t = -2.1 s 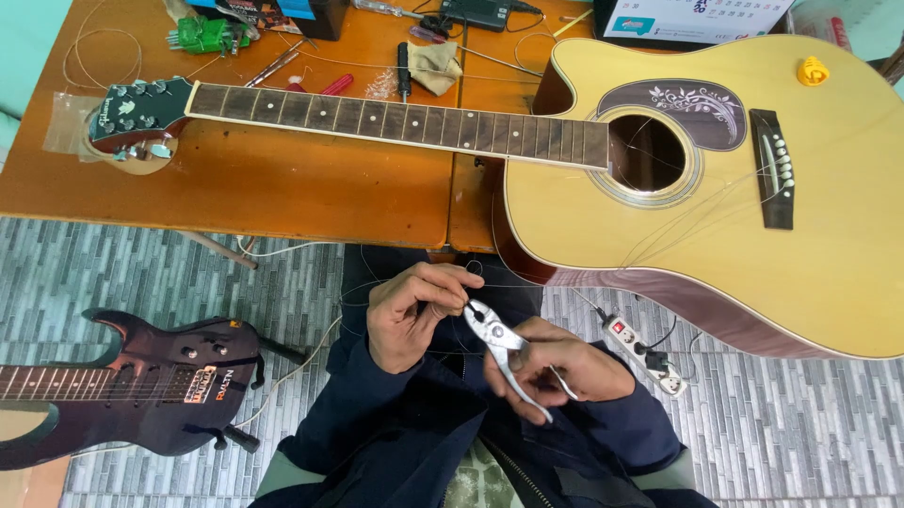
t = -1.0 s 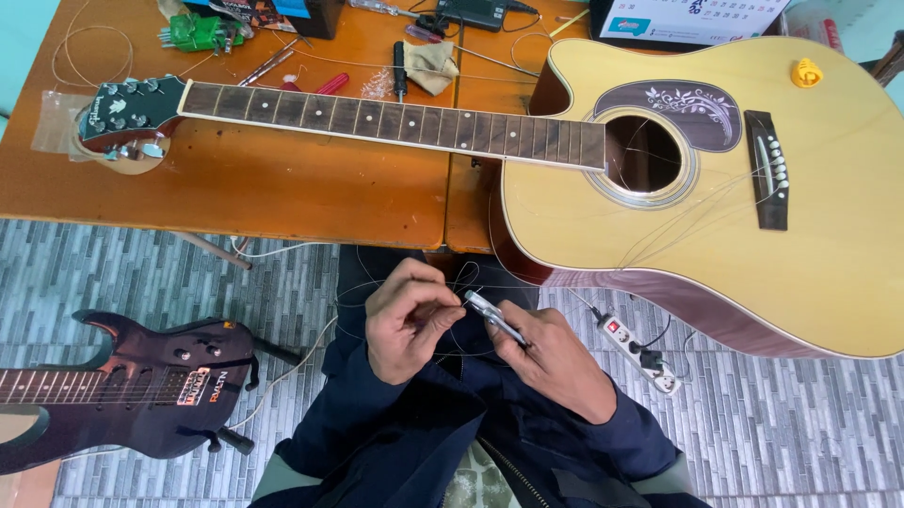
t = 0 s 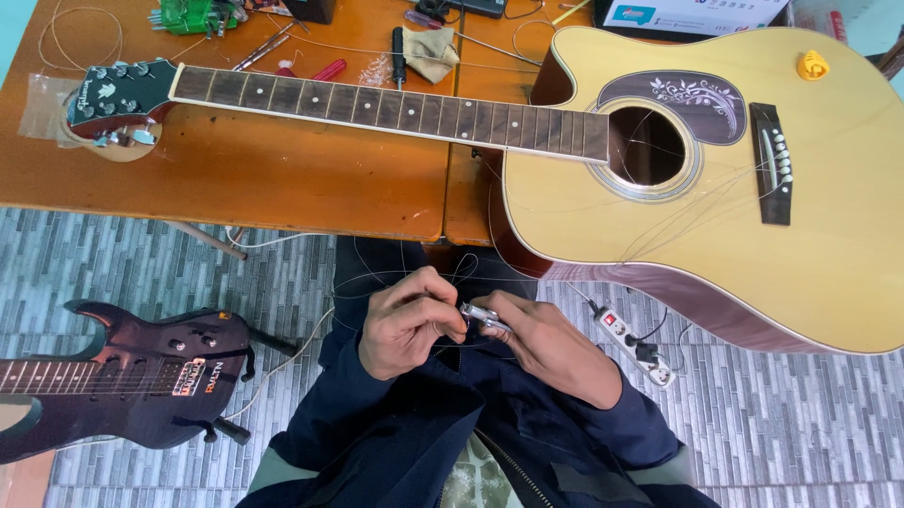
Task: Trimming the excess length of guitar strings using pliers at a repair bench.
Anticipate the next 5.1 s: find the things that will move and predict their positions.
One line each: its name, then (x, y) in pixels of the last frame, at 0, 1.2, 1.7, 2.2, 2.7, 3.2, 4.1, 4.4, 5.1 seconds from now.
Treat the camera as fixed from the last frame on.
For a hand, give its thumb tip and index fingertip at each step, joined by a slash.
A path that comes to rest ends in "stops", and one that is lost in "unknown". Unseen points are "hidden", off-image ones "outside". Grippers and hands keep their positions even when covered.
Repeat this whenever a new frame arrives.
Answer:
silver slip-joint pliers: (500, 325) (499, 323) (496, 318) (493, 317) (494, 324) (490, 324) (498, 310) (497, 310) (501, 302)
thin metal guitar string: (460, 310) (458, 307) (458, 298) (457, 292) (458, 296) (457, 296) (461, 289) stops
left hand: (468, 315)/(465, 334) (461, 302)/(458, 312) (463, 289)/(458, 294) (455, 288)/(455, 294) (463, 299)/(465, 305) (459, 297)/(460, 305) (463, 292)/(462, 294) stops
right hand: (479, 321)/(478, 324) (483, 327)/(485, 332) (483, 322)/(480, 319) (476, 320)/(488, 337) (473, 323)/(480, 348) (475, 323)/(472, 344) (490, 310)/(487, 318) (492, 309)/(492, 311) (498, 306)/(501, 298)

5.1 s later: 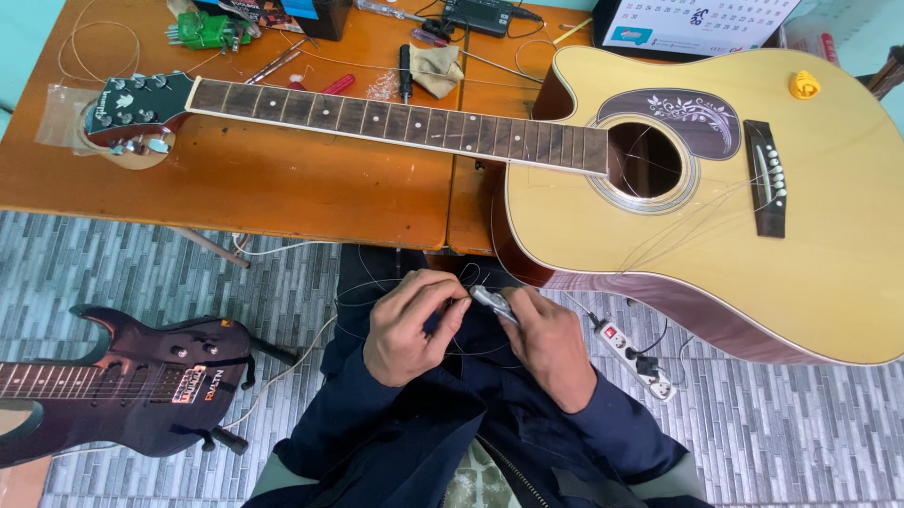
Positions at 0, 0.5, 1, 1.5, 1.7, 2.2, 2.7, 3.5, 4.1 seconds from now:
silver slip-joint pliers: (503, 309) (508, 318) (512, 325) (497, 336) (499, 337) (503, 359) (504, 352) (511, 344) (512, 327)
thin metal guitar string: (466, 295) (462, 298) (453, 304) (458, 310) (458, 317) (458, 308) (458, 312) (462, 315) (450, 289)
left hand: (463, 296)/(466, 295) (458, 301)/(457, 307) (440, 315)/(438, 317) (455, 318)/(451, 320) (460, 323)/(453, 325) (441, 309)/(440, 315) (449, 318)/(450, 326) (460, 317)/(464, 311) (446, 288)/(443, 287)
right hand: (500, 313)/(503, 305) (493, 318)/(481, 324) (500, 339)/(475, 323) (495, 349)/(460, 344) (496, 351)/(466, 343) (514, 368)/(470, 378) (511, 365)/(475, 377) (496, 359)/(503, 383) (501, 342)/(475, 314)

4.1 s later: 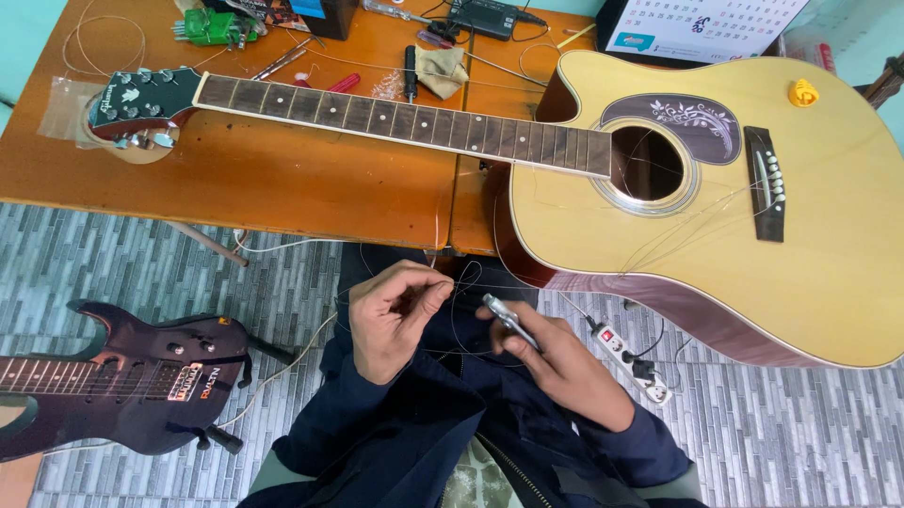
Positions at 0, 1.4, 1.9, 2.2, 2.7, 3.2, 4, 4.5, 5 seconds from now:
silver slip-joint pliers: (514, 326) (504, 298) (504, 297) (498, 297) (497, 296) (503, 300) (483, 359) (483, 361) (494, 330)
thin metal guitar string: (453, 286) (451, 286) (448, 286) (445, 283) (447, 284) (451, 288) (450, 320) (450, 323) (468, 309)
left hand: (450, 286)/(446, 285) (446, 283)/(444, 300) (442, 281)/(441, 299) (438, 277)/(440, 295) (438, 278)/(440, 296) (448, 286)/(449, 301) (444, 314)/(440, 327) (441, 323)/(440, 334) (465, 319)/(464, 307)
right hand: (504, 340)/(477, 313) (521, 311)/(494, 281) (523, 301)/(497, 283) (514, 306)/(488, 278) (517, 303)/(489, 280) (524, 301)/(497, 286) (493, 398)/(446, 391) (485, 395)/(445, 395) (491, 357)/(475, 359)

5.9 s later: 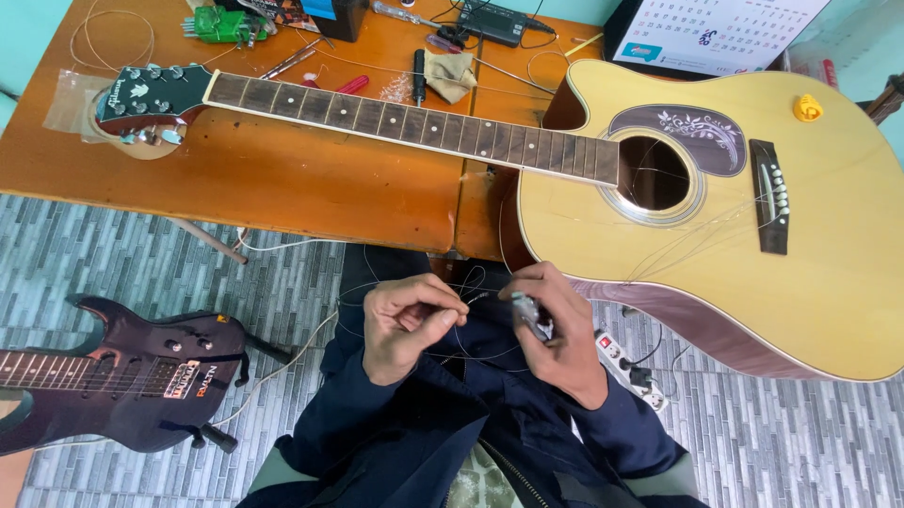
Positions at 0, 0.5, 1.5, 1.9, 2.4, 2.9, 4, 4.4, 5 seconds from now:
silver slip-joint pliers: (533, 317) (526, 290) (551, 292) (544, 304) (502, 325) (505, 327) (505, 334) stops
thin metal guitar string: (466, 305) (477, 324) (483, 318) (466, 299) (471, 310) (474, 316) (476, 320) stops
left hand: (462, 310)/(468, 312) (477, 329)/(475, 326) (478, 318)/(479, 316) (459, 300)/(462, 303) (465, 306)/(468, 311) (468, 310)/(472, 314) (470, 325)/(474, 322) stops
right hand: (517, 307)/(498, 297) (483, 324)/(491, 297) (498, 313)/(516, 299) (519, 328)/(496, 316) (486, 348)/(470, 345) (483, 340)/(478, 352) (482, 341)/(474, 354) (493, 327)/(469, 312) (480, 337)/(468, 342)

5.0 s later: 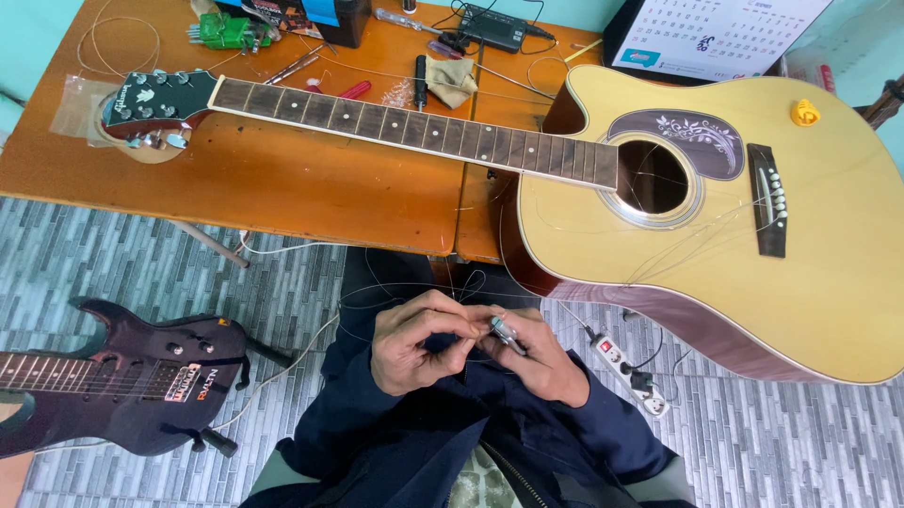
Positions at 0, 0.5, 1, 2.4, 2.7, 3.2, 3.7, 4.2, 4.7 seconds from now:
silver slip-joint pliers: (508, 337) (504, 332) (509, 337) (498, 327) (496, 325) (503, 324) (497, 322) stops
thin metal guitar string: (477, 325) (475, 321) (477, 324) (474, 310) (474, 307) (477, 306) (471, 297) stops
left hand: (475, 330)/(474, 331) (474, 326)/(473, 326) (476, 327)/(475, 323) (478, 316)/(478, 313) (474, 311)/(476, 309) (472, 310)/(475, 306) (468, 299)/(470, 304) (478, 295)/(478, 295) (471, 298)/(469, 297)
right hand: (480, 340)/(468, 344) (493, 325)/(470, 317) (477, 340)/(467, 344) (483, 332)/(481, 348) (480, 323)/(474, 329) (480, 327)/(476, 341) (476, 330)/(475, 349) (488, 332)/(469, 328) (479, 336)/(472, 347)

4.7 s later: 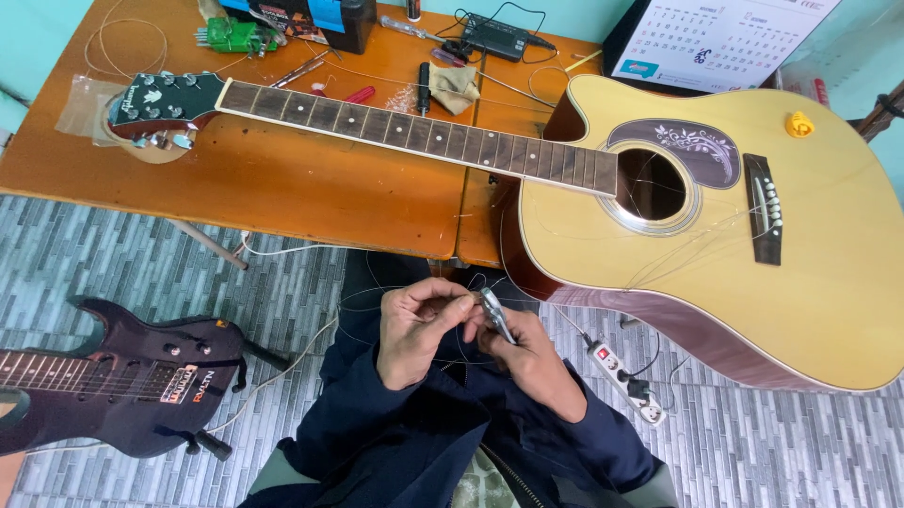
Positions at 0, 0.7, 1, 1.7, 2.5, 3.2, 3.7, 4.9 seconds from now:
silver slip-joint pliers: (499, 319) (561, 320) (531, 334) (512, 314) (518, 308) (502, 329) (505, 324) (505, 320)
left hand: (474, 299)/(472, 298) (469, 301)/(472, 301) (473, 314)/(478, 319) (475, 305)/(479, 302) (478, 307)/(480, 311) (472, 311)/(471, 309) (475, 306)/(472, 307) (474, 304)/(481, 306)
right hand: (481, 337)/(474, 348) (526, 311)/(517, 297) (489, 317)/(483, 306) (485, 304)/(486, 305) (497, 297)/(492, 292) (486, 336)/(475, 337) (495, 331)/(475, 332) (505, 328)/(504, 335)

